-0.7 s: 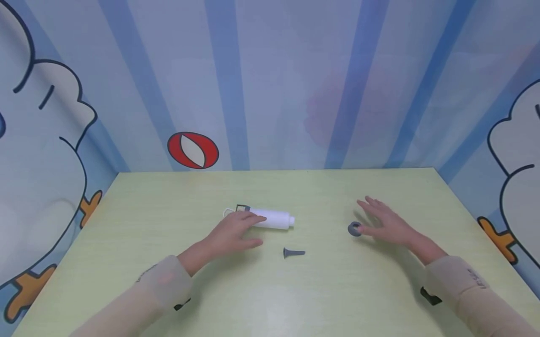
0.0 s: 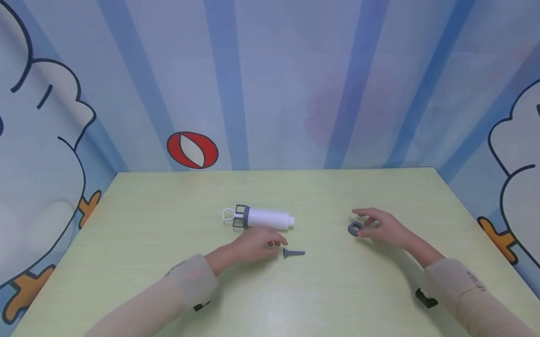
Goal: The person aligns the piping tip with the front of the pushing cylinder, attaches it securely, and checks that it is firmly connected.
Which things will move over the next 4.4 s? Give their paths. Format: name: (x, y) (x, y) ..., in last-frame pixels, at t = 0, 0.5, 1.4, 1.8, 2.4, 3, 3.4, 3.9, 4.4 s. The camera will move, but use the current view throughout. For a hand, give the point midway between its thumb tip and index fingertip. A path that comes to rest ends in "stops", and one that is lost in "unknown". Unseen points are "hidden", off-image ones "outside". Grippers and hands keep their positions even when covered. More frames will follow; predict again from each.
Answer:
gray narrow piping tip: (293, 253) (293, 253) (294, 252) (293, 247) (296, 239) (300, 233) (305, 232) (309, 233) (312, 230)
gray coupler ring: (355, 228) (355, 228) (355, 228) (352, 225) (338, 222) (324, 225) (317, 229) (311, 231) (307, 232)
left hand: (281, 242) (284, 245) (286, 244) (284, 239) (286, 232) (290, 228) (294, 227) (299, 227) (299, 227)
right hand: (348, 218) (346, 222) (346, 223) (345, 220) (331, 216) (320, 221) (314, 224) (308, 225) (303, 227)

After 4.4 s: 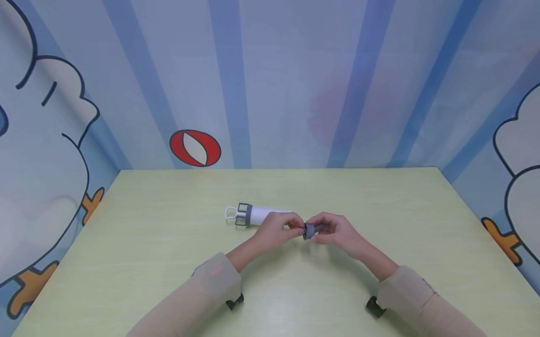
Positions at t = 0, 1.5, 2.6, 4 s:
white piping syringe cylinder: (262, 215) (262, 215) (264, 217) (275, 227)
gray narrow piping tip: (314, 229) (324, 234) (329, 235) (322, 228)
gray coupler ring: (310, 231) (316, 234) (322, 235) (314, 228)
left hand: (302, 225) (295, 226) (281, 216) (293, 225)
right hand: (305, 226) (313, 229) (318, 230) (309, 224)

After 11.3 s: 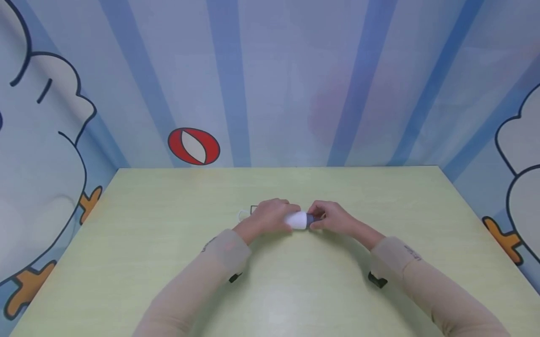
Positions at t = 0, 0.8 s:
left hand: (294, 218) (281, 213)

